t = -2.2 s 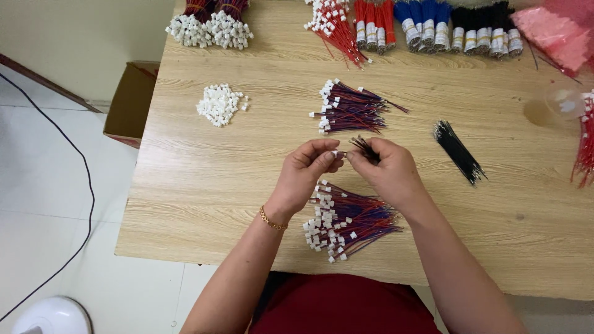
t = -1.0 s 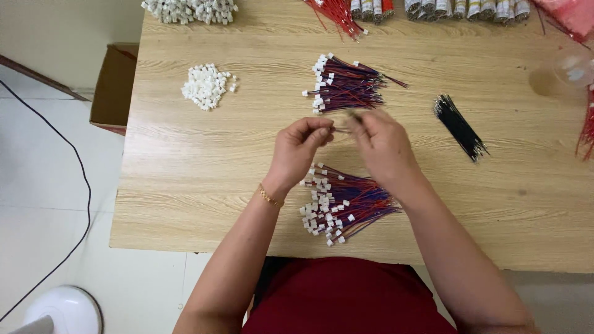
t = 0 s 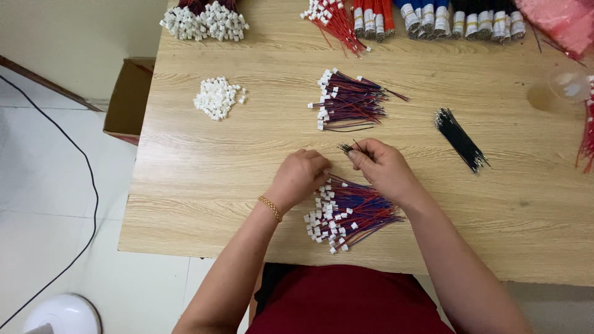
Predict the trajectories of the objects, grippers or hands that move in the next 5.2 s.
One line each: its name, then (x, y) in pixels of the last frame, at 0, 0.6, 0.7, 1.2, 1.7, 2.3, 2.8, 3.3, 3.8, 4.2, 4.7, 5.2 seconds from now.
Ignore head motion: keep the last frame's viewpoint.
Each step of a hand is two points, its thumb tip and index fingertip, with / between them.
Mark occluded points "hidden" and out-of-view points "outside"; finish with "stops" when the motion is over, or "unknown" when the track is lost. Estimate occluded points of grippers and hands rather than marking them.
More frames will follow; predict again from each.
bunch of black wires: (353, 150) (353, 151) (353, 153) (357, 152) (358, 148) (354, 147) (349, 149) (350, 149) (350, 151) (351, 146) (383, 115) (356, 134)
wire harness with white connector: (345, 181) (344, 172) (342, 168) (339, 161) (337, 155) (337, 154) (338, 155) (338, 154) (338, 154) (338, 151) (344, 129) (343, 128)
wire harness with white connector: hidden hidden hidden hidden hidden hidden hidden hidden hidden hidden (342, 141) (351, 153)
left hand: (328, 175)/(327, 169) (329, 169)/(333, 163) (331, 164)/(332, 156) (331, 156)/(331, 151) (325, 150)/(329, 142) (324, 145)/(330, 143) (327, 147)/(331, 146) (327, 147)/(332, 146) (328, 149)/(332, 148) (332, 148)/(334, 147) (317, 124)/(316, 117) (338, 140)/(342, 135)
right hand: (352, 154)/(351, 155) (349, 155)/(348, 153) (348, 158)/(347, 153) (343, 155)/(343, 153) (344, 151)/(347, 152) (341, 150)/(348, 152) (343, 154)/(349, 148) (342, 153)/(350, 149) (342, 152)/(344, 152) (343, 149)/(346, 150) (380, 120)/(378, 125) (354, 140)/(353, 144)

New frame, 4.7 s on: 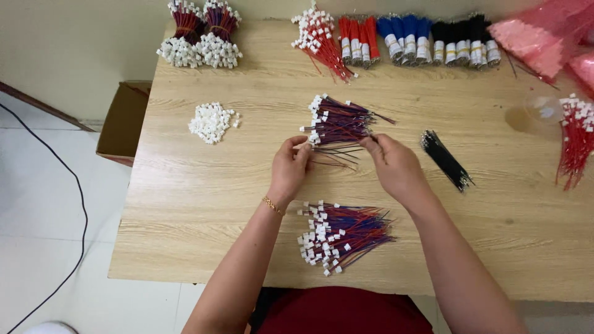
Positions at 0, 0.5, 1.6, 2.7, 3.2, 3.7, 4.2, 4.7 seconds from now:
bunch of black wires: (370, 138) (345, 157) (352, 166) (341, 167) (356, 138) (356, 164) (348, 177) (350, 177)
wire harness with white connector: (332, 162) (339, 179) (333, 173) (329, 169) (337, 157) (329, 163) stops
wire harness with white connector: hidden hidden hidden hidden hidden hidden (338, 207) (337, 185)
left hand: (308, 147)/(307, 140) (328, 163)/(331, 157) (316, 160)/(321, 158) (321, 164)/(324, 167) (314, 148)/(315, 151) (325, 204)/(324, 198) (324, 205)/(318, 200) (327, 182)/(329, 172)
right hand: (367, 144)/(365, 147) (343, 163)/(342, 166) (340, 171)/(341, 168) (331, 169)/(336, 166) (350, 143)/(348, 147) (353, 166)/(353, 167) (344, 181)/(341, 179) (342, 179)/(340, 176)

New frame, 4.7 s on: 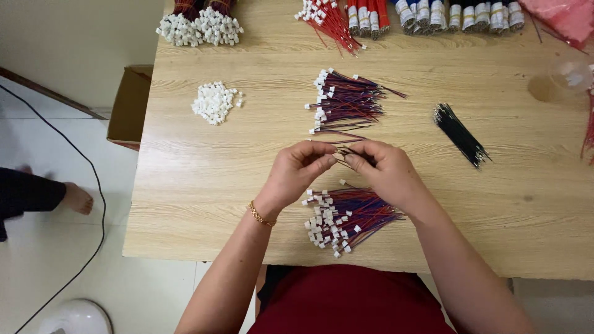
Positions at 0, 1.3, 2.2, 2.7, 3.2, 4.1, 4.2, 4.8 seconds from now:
bunch of black wires: (356, 154) (358, 149) (381, 122) (357, 144) (348, 150) (358, 147) (357, 147) (352, 149)
wire harness with white connector: (343, 162) (338, 153) (334, 136) stops
wire harness with white connector: hidden hidden (356, 187) (357, 176) (343, 156) stops
left hand: (333, 160)/(335, 150) (329, 155)/(334, 146) (343, 184)/(347, 169) (349, 176)/(354, 168) (339, 153)/(339, 147) (327, 148)/(335, 141) (328, 149)/(336, 142) (331, 152)/(339, 145)
right hand: (348, 157)/(347, 154) (344, 152)/(350, 151) (386, 126)/(375, 130) (360, 150)/(355, 150) (351, 153)/(346, 153) (349, 154)/(351, 146) stops

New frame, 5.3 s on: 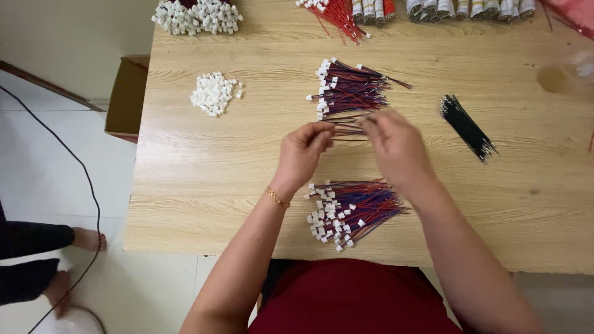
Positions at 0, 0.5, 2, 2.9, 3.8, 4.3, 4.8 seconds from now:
bunch of black wires: (368, 119) (371, 138) (360, 146) (374, 123) (358, 151) stops
wire harness with white connector: hidden (344, 183) (341, 150) (344, 139) (340, 139) (340, 139) hidden
wire harness with white connector: hidden hidden hidden hidden (342, 165) (340, 155) (339, 151)
left hand: (330, 135)/(333, 126) (329, 183)/(326, 178) (330, 153)/(330, 144) (322, 146)/(325, 127) (327, 162)/(331, 155) (333, 153)/(335, 146) (325, 149)/(330, 142)
right hand: (368, 123)/(360, 124) (360, 141)/(360, 137) (347, 154)/(352, 152) (375, 123)/(367, 123) (351, 157)/(350, 152) (347, 154)/(345, 152) (346, 150)/(347, 150)

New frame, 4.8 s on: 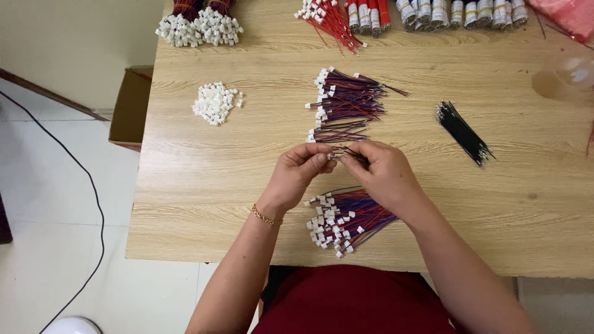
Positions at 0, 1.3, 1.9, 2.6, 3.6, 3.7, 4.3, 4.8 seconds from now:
bunch of black wires: (356, 156) (352, 154) (349, 155) (350, 157) (368, 165) (368, 164) (358, 165) (364, 159)
wire harness with white connector: hidden hidden hidden hidden hidden (360, 194) (344, 165) (344, 162)
left hand: (324, 157)/(329, 149) (326, 155)/(329, 148) (323, 157)/(326, 151) (329, 160)/(332, 154) (360, 217)/(356, 211) (363, 217)/(361, 212) (340, 164)/(340, 154) (333, 157)/(340, 153)
right hand: (344, 157)/(345, 157) (342, 160)/(346, 158) (337, 159)/(341, 160) (340, 157)/(344, 160) (356, 165)/(359, 164) (361, 164)/(359, 161) (352, 167)/(349, 165) (348, 162)/(352, 159)

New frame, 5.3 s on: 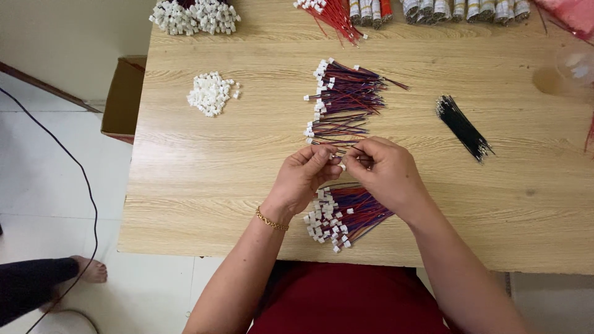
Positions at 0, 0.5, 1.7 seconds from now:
wire harness with white connector: (339, 157) (340, 156) (336, 144)
left hand: (325, 149)/(333, 150) (326, 150)/(335, 152) (344, 172)/(341, 169)
right hand: (345, 159)/(349, 160) (347, 158)/(350, 158) (360, 154)/(358, 149)

